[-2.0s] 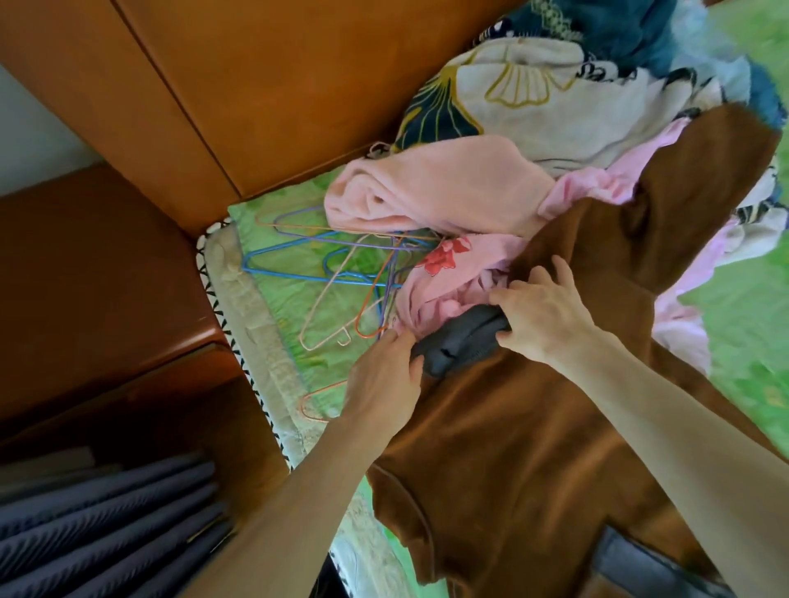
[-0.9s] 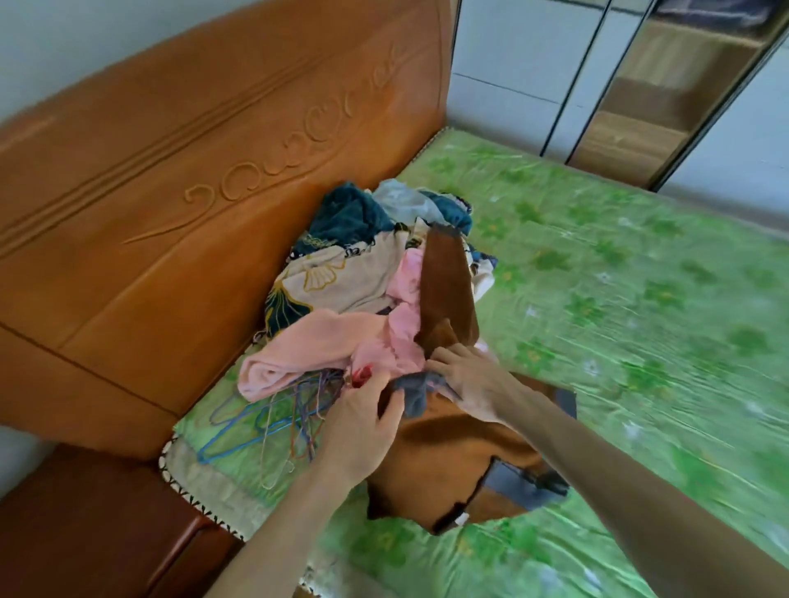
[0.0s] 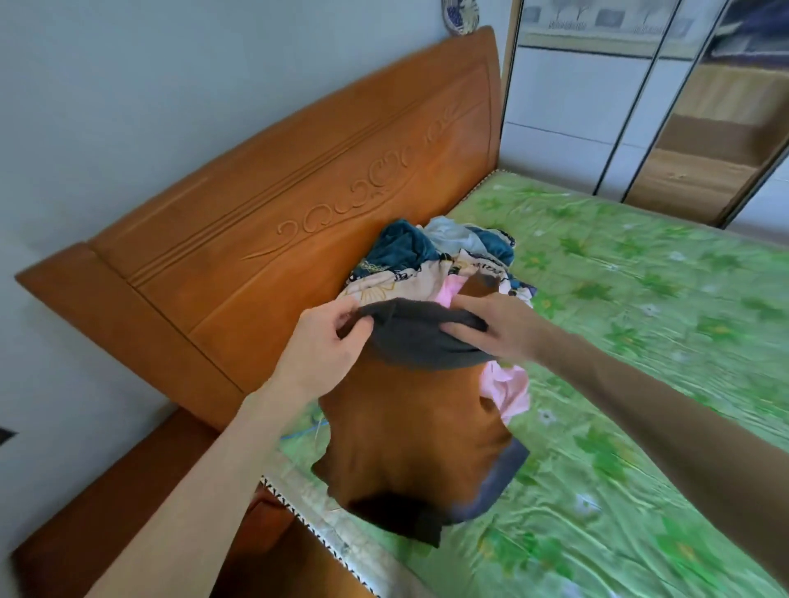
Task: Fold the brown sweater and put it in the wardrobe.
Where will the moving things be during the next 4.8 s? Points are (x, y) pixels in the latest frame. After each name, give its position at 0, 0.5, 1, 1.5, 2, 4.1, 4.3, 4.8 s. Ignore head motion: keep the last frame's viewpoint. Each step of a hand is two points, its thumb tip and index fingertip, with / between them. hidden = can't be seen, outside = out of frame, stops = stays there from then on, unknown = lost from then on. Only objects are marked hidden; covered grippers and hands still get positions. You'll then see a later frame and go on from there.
brown sweater with grey trim: (417, 413) (538, 349) outside outside outside outside outside (762, 533)
left hand: (368, 318)/(368, 336) (493, 131)/(473, 165) outside/(692, 46) outside outside/(780, 168) outside (772, 413)/(757, 415) (740, 406)/(734, 397)
right hand: (444, 322)/(464, 325) (622, 202)/(617, 228) outside outside outside outside outside outside

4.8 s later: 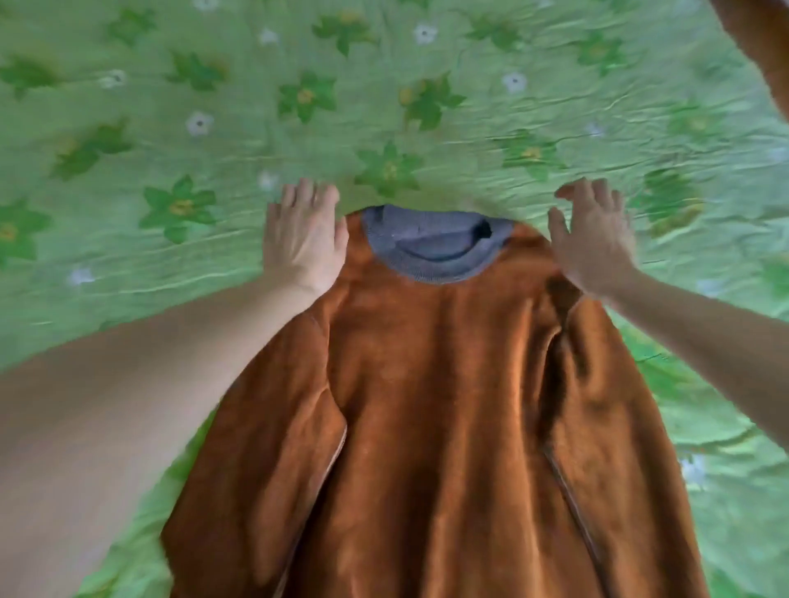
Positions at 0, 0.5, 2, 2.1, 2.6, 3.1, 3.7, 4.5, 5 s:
brown sweater with grey trim: (438, 425) (439, 424) (513, 416) (511, 410) (557, 391) (562, 394) (568, 399) (475, 445) (475, 445)
left hand: (338, 221)/(327, 209) (409, 346)/(390, 295) (643, 340)/(620, 301) (650, 346)/(641, 305) (673, 319)/(660, 304) (715, 365)/(703, 333) (727, 410)/(705, 364) (673, 410)/(661, 366) (493, 377)/(475, 336)
right hand: (553, 215)/(559, 203) (475, 325)/(487, 285) (744, 341)/(741, 352) (757, 353)/(743, 377) outside outside outside (781, 398)/(782, 368) (544, 362)/(544, 321)

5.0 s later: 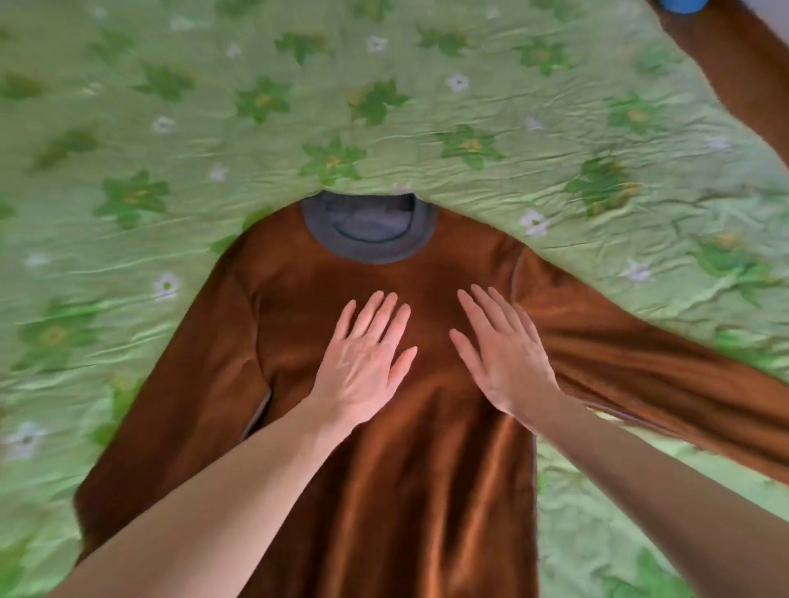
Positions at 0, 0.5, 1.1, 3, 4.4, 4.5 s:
brown sweater with grey trim: (407, 432) (407, 432) (349, 404) (186, 402) (311, 447) (334, 435)
left hand: (410, 347)/(400, 310) (238, 354)/(231, 319) (172, 370)/(162, 382) outside (166, 247)/(200, 257) (177, 264)/(202, 261)
right hand: (458, 331)/(466, 294) (272, 331)/(285, 294) (182, 335)/(168, 307) (169, 340)/(193, 292) (319, 316)/(296, 286) (404, 282)/(414, 253)

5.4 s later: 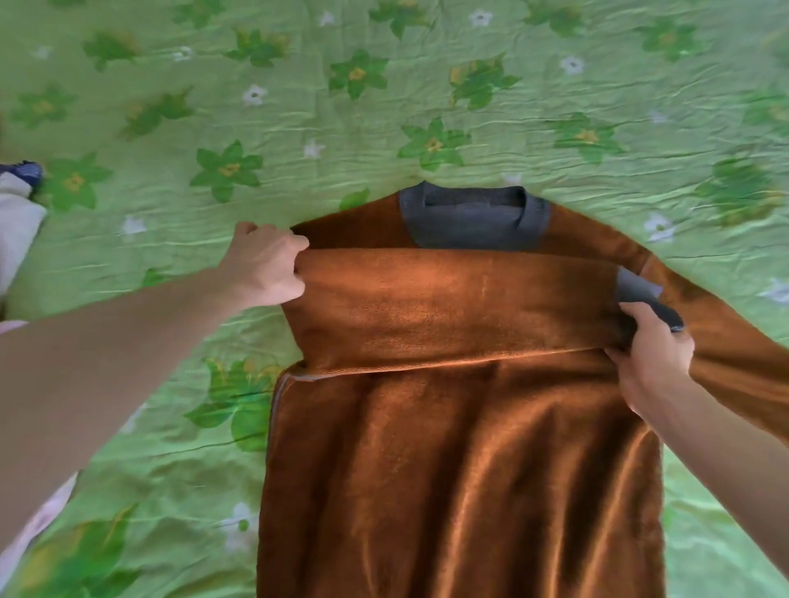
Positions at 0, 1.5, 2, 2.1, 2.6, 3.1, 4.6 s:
brown sweater with grey trim: (469, 419) (458, 408) (449, 402) (449, 402) (449, 402) (484, 390) (462, 411)
left hand: (283, 276)/(288, 268) (292, 284)/(272, 288) (499, 331)/(483, 295) (549, 337)/(526, 299) (698, 392)/(682, 347) (759, 426)/(762, 367) (710, 301)/(666, 284)
right hand: (619, 303)/(637, 300) (610, 292)/(617, 296) (652, 347)/(665, 308) (678, 361)/(692, 321) outside outside outside/(754, 343)

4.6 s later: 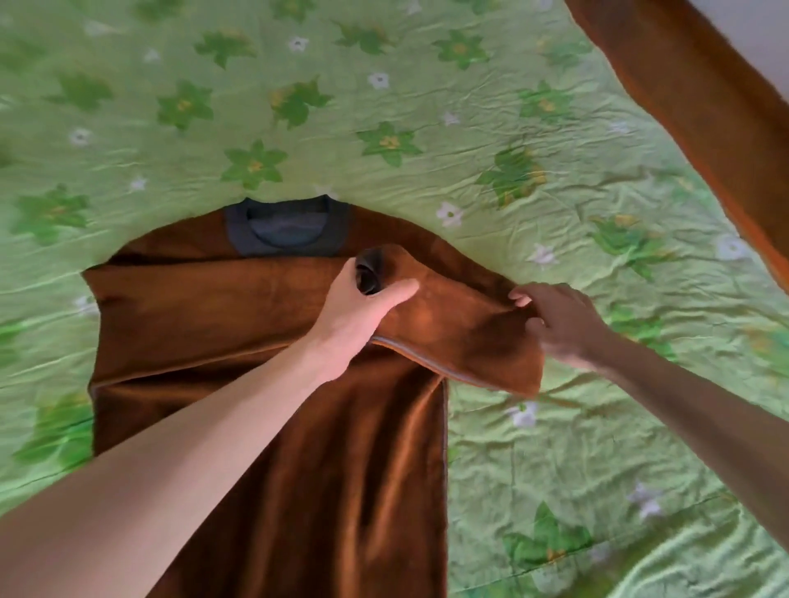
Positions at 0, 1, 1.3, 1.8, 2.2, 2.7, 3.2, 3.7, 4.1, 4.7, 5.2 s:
brown sweater with grey trim: (290, 401) (288, 404) (295, 399) (293, 392) (292, 413) (283, 450) (282, 452) (270, 477) (271, 480) (245, 398) (261, 366)
left hand: (412, 275)/(397, 265) (107, 283)/(116, 294) (116, 298)/(122, 310) (114, 296)/(103, 312) (134, 346)/(100, 349) (140, 456)/(133, 469) outside outside outside (44, 479)/(38, 487) (86, 389)/(117, 396)
right hand: (535, 324)/(512, 300) (376, 242)/(375, 238) (366, 251)/(361, 238) (358, 292)/(374, 255) (362, 333)/(377, 297) (407, 493)/(432, 500) outside outside outside (462, 464)/(457, 486) (452, 391)/(430, 384)

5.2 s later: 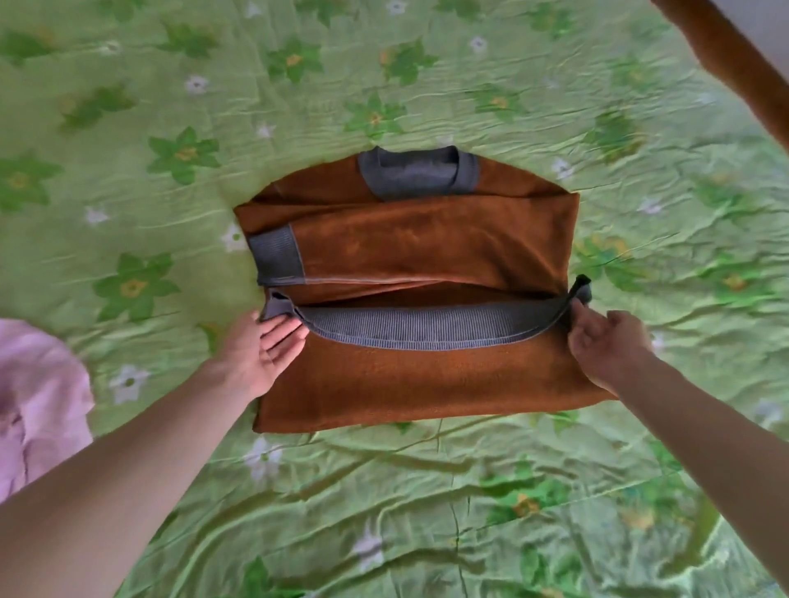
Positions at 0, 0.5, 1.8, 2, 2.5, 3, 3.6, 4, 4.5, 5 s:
brown sweater with grey trim: (419, 296) (426, 287) (428, 300) (427, 296) (429, 314) (432, 309) (432, 309) (436, 333) (445, 303) (428, 281)
left hand: (259, 314)/(290, 320) (294, 310)/(284, 297) (315, 187)/(315, 167) (293, 196)/(301, 182) (309, 215)/(294, 210) (348, 295)/(344, 285) (274, 429)/(313, 365) (239, 467)/(282, 403) (243, 316)/(238, 306) (243, 232)/(233, 241)
right hand: (600, 317)/(580, 310) (564, 293)/(571, 296) (499, 182)/(493, 166) (519, 180)/(517, 167) (520, 199)/(529, 203) (529, 290)/(530, 289) (568, 396)/(546, 351) (627, 433)/(588, 384) (634, 296)/(623, 293) (596, 220)/(597, 234)

